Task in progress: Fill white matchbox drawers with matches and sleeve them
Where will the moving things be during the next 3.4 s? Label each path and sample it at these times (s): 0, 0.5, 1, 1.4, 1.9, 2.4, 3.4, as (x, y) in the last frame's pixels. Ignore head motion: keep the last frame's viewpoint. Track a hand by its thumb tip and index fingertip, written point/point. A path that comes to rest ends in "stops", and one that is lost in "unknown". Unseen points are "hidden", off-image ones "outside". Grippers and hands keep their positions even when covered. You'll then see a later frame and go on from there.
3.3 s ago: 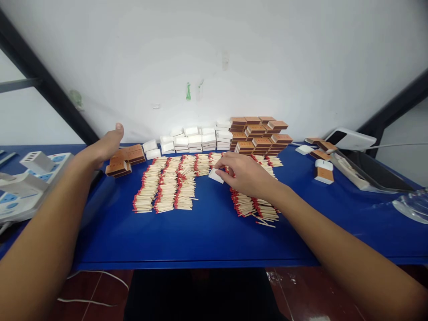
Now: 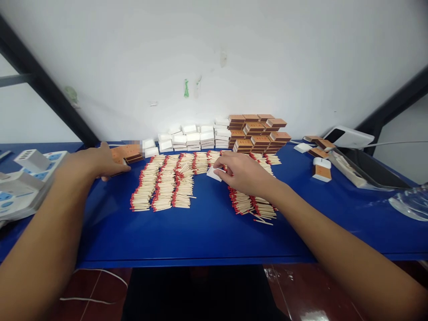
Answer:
white matchbox drawer: (215, 174) (215, 174) (216, 174) (214, 173) (204, 188) stops
left hand: (131, 170)/(105, 153) (132, 167)/(113, 150) (140, 149)/(94, 120) (168, 146)/(164, 131) (185, 172)/(185, 172) (184, 173)/(182, 175) (233, 219)/(221, 217)
right hand: (216, 170)/(216, 173) (216, 170)/(216, 173) (222, 166)/(223, 170) (219, 176)/(222, 180) (210, 194)/(212, 196) (213, 171)/(218, 177) (193, 176)/(192, 175)

